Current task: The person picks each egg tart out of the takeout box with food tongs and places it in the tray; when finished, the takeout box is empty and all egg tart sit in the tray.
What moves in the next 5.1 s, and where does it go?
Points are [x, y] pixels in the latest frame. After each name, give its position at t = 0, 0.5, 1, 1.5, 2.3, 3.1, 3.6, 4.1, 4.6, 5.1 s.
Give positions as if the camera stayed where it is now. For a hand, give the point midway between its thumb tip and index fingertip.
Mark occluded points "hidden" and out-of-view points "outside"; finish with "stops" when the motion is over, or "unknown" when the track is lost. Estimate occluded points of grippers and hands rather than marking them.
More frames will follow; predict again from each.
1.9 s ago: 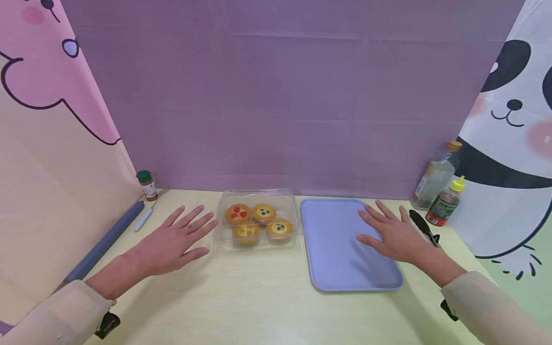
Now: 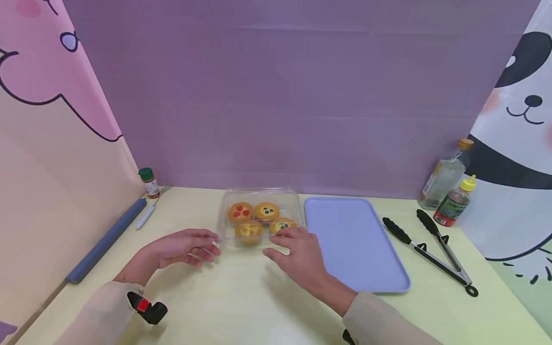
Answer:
right hand: [259, 244] [242, 242] [235, 241] [232, 238] [233, 236] [234, 232] [235, 231] [234, 231] [235, 218] [236, 219]

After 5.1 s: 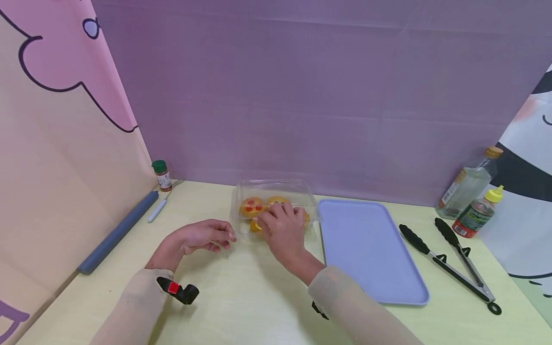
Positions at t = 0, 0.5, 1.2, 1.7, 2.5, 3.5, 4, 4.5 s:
clear plastic hinged takeout box: [275, 210] [277, 209] [281, 208] [284, 204] [285, 200] stops
right hand: [249, 218] [254, 201] [254, 176] [259, 166] [263, 154] [319, 177] [315, 181] [314, 180]

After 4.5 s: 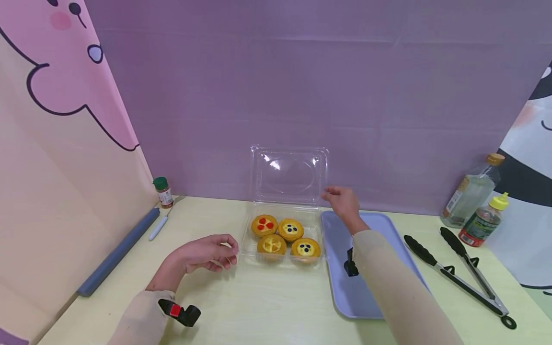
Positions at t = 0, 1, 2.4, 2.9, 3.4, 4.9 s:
right hand: [315, 191] [314, 188] [393, 228] [460, 265] [454, 262] [436, 261]

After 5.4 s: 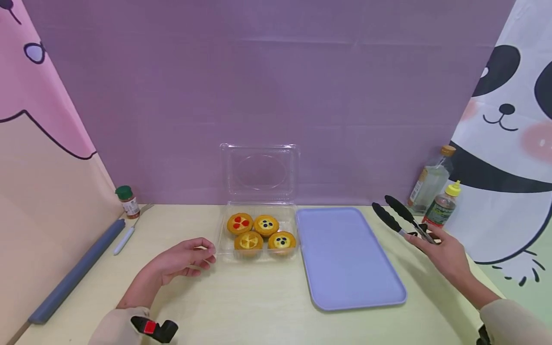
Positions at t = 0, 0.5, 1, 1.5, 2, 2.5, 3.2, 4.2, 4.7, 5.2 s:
black and steel food tongs: [417, 234] [366, 234] [331, 226] [312, 219] [294, 220] [287, 220] [281, 218] [276, 225] stops
right hand: [404, 229] [358, 226] [320, 222] [298, 220] [282, 216] [273, 215] [265, 212] [258, 220] stops

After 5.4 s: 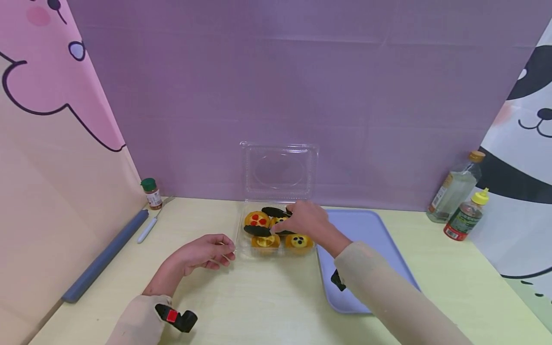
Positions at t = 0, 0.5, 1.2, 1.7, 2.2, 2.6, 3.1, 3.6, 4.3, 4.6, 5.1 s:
black and steel food tongs: [289, 222] [289, 222] [290, 222] [290, 221] [295, 219] [302, 215] [334, 206] [368, 217] [378, 234] stops
egg tart with red topping: [257, 221] [257, 221] [256, 221] [255, 217] [258, 213] [264, 206] [292, 192] [327, 200] [338, 219] [337, 223] [337, 225]
right hand: [272, 221] [271, 219] [271, 218] [272, 216] [276, 213] [285, 208] [316, 202] [351, 209] [359, 227] stops

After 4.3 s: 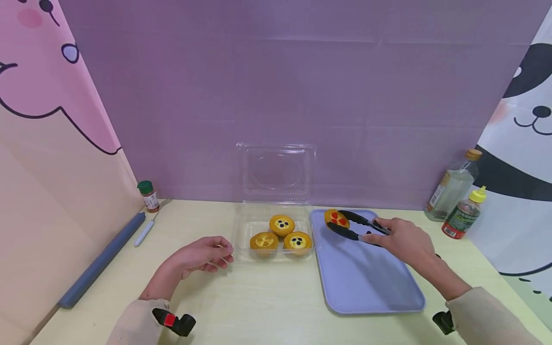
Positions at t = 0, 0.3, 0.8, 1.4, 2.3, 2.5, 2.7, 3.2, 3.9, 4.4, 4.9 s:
black and steel food tongs: [377, 234] [377, 237] [376, 237] [372, 236] [372, 234] [373, 234] [373, 234] [372, 228] [336, 228] [316, 229] [312, 230]
right hand: [357, 227] [356, 230] [355, 231] [352, 231] [354, 229] [354, 226] [354, 226] [357, 221] [321, 221] [299, 223] [297, 223]

